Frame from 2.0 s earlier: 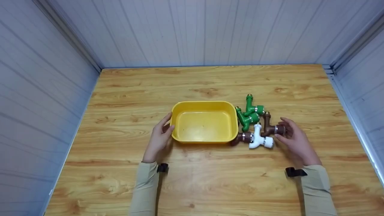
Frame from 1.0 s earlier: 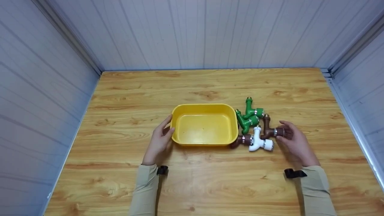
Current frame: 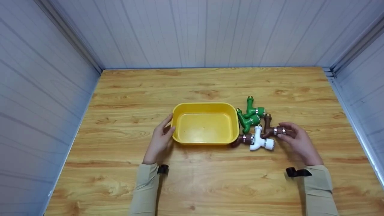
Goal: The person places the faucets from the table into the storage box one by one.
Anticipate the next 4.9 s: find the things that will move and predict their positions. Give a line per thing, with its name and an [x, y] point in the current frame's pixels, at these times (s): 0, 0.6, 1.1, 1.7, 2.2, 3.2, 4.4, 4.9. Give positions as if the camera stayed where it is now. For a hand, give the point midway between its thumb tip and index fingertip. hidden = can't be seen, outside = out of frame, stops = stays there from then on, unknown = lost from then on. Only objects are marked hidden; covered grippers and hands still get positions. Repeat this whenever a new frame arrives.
brown faucet: [271, 130] [272, 131] [273, 130] [276, 128] [275, 126] [254, 125] [238, 123] [230, 123]
right hand: [276, 129] [277, 129] [278, 130] [282, 128] [282, 126] [260, 125] [244, 122] [236, 122]

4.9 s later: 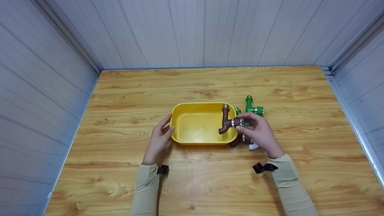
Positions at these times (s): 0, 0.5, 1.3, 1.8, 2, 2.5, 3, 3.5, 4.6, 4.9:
brown faucet: [229, 122] [221, 123] [215, 124] [210, 126] [208, 127] [205, 128] [203, 128] [202, 129] [198, 127] [196, 127]
right hand: [235, 121] [227, 122] [219, 122] [213, 124] [211, 124] [208, 125] [206, 125] [205, 126] [205, 115] [203, 114]

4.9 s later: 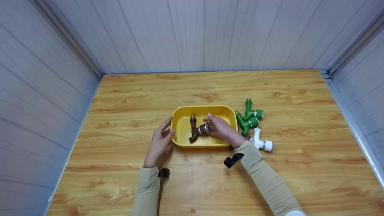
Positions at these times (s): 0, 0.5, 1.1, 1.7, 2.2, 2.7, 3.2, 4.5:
right hand: [204, 117] [203, 116] [206, 116] [211, 116] [219, 115] [232, 115] [245, 116] [273, 126]

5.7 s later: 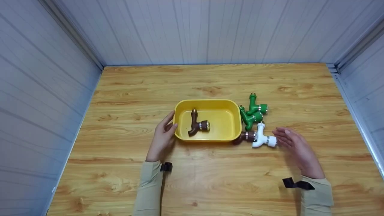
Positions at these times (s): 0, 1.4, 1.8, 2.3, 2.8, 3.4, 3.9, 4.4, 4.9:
right hand: [279, 128] [270, 137] stops

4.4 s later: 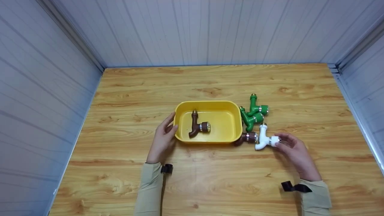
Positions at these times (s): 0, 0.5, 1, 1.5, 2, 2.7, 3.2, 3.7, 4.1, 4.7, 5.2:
white faucet: [266, 140] [267, 140] [267, 140] [269, 139] [269, 139] [268, 138] [267, 137] [265, 136] [263, 135] [258, 134] [257, 134]
right hand: [273, 138] [273, 138] [274, 138] [277, 138] [278, 137] [277, 136] [276, 135] [275, 133] [273, 133] [268, 133] [265, 133]

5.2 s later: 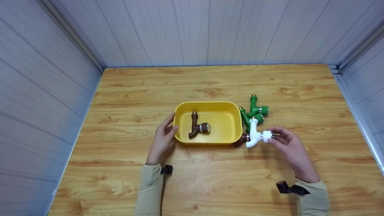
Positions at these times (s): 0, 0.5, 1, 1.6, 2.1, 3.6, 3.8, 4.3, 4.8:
white faucet: [257, 136] [255, 136] [253, 136] [250, 134] [249, 133] [238, 129] [236, 129] [232, 128] [225, 128]
right hand: [266, 134] [264, 134] [261, 134] [258, 132] [257, 131] [245, 126] [243, 126] [238, 125] [232, 125]

